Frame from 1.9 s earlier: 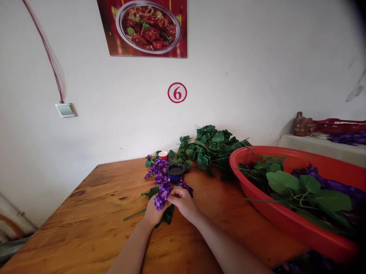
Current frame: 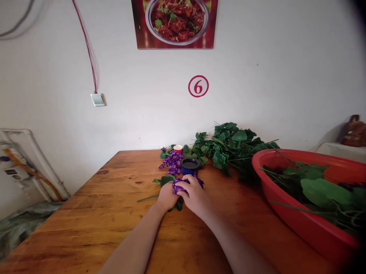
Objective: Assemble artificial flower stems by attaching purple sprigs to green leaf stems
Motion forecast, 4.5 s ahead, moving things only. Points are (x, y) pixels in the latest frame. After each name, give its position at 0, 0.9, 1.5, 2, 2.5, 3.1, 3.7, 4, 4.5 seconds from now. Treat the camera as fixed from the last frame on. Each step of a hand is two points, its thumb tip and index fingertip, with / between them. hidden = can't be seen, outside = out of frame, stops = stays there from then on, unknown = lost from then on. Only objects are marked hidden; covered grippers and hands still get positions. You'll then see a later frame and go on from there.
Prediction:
purple flower sprig: (178, 186) (191, 177) (193, 158) (192, 161) (192, 161) (191, 160) (190, 160) (192, 157) (193, 179)
left hand: (179, 189)/(181, 192) (187, 191)/(185, 186) (187, 191)/(185, 191) (187, 191)/(184, 192) (185, 191)/(184, 193) (185, 189)/(183, 193) (184, 192)/(180, 195) (181, 192)/(179, 194) (178, 192)/(178, 193)
right hand: (180, 191)/(175, 185) (194, 175)/(193, 171) (197, 154)/(196, 153) (194, 158)/(192, 157) (194, 157)/(192, 156) (193, 157)/(192, 155) (193, 157)/(191, 156) (193, 155)/(192, 153) (194, 176)/(194, 175)

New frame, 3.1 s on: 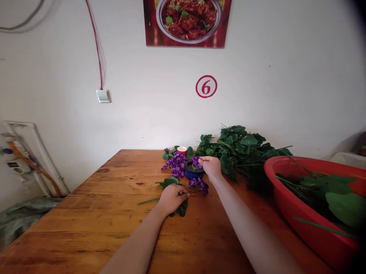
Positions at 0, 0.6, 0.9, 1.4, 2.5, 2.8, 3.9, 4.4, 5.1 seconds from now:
purple flower sprig: (197, 162) (196, 163) (199, 160) (199, 183) (199, 185) (199, 192) (194, 198) (193, 198) (196, 192)
left hand: (190, 194)/(187, 198) (188, 196)/(185, 199) (186, 196)/(183, 199) stops
right hand: (199, 159)/(198, 158) (199, 160)/(197, 158) (200, 157)/(199, 155) (200, 180)/(201, 179) (202, 183)/(198, 177) (194, 195)/(194, 185) (192, 195)/(190, 199) (192, 195)/(190, 198) (191, 194)/(190, 194)

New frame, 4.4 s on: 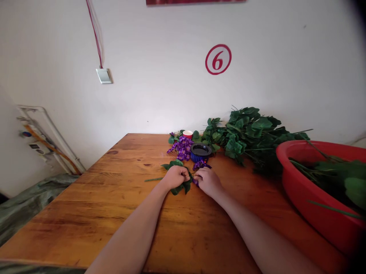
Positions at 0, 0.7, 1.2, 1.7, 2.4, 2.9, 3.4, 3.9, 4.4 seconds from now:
purple flower sprig: (197, 179) (200, 173) (200, 172) (200, 171) (200, 172) (200, 171) (201, 172) (200, 168) (204, 175)
right hand: (197, 176)/(194, 179) (196, 175)/(194, 175) (194, 174)/(193, 174) (194, 174)/(193, 174) (195, 173)/(193, 174) (196, 172)/(192, 174) (196, 172)/(192, 174) (198, 172)/(196, 173) (211, 161)/(209, 163)

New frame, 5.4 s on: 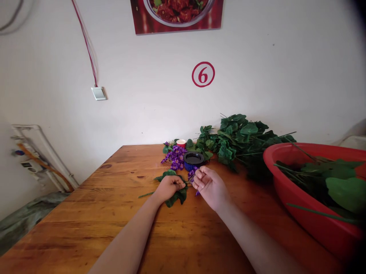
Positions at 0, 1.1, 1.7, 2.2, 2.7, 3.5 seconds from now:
green leaf stem with purple blooms: (173, 188) (170, 188) (170, 189) (170, 189) (170, 186) (180, 192)
purple flower sprig: (196, 186) (192, 181) (195, 184) (195, 184) (194, 177) hidden
right hand: (204, 168)/(205, 174) (203, 171)/(203, 172) (203, 174)/(207, 175) (232, 164)/(231, 174) (218, 161)/(217, 175) (193, 179)/(195, 167)

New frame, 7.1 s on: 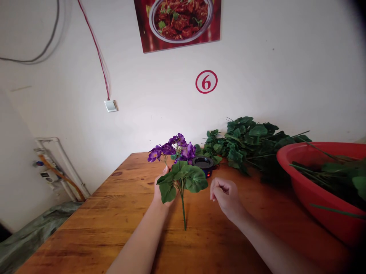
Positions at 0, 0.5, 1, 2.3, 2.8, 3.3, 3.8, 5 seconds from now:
green leaf stem with purple blooms: (181, 177) (182, 174) (183, 171) (184, 185) (185, 193) (182, 182) (187, 204) (178, 202)
right hand: (215, 191)/(216, 199) (194, 202)/(189, 199) (194, 199)/(193, 202) (187, 216)/(188, 215) (182, 226)/(185, 224) (180, 213)/(182, 212) (223, 168)/(223, 170) (164, 170)/(168, 159)

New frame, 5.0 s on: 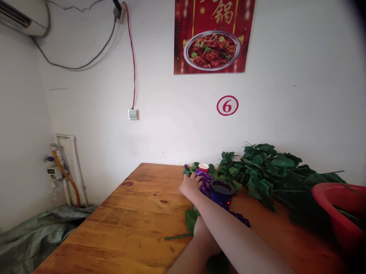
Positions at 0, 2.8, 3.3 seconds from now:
purple flower sprig: hidden (186, 187) (177, 188)
right hand: (181, 187)/(185, 176) (191, 188)/(193, 190) (182, 186)/(184, 185)

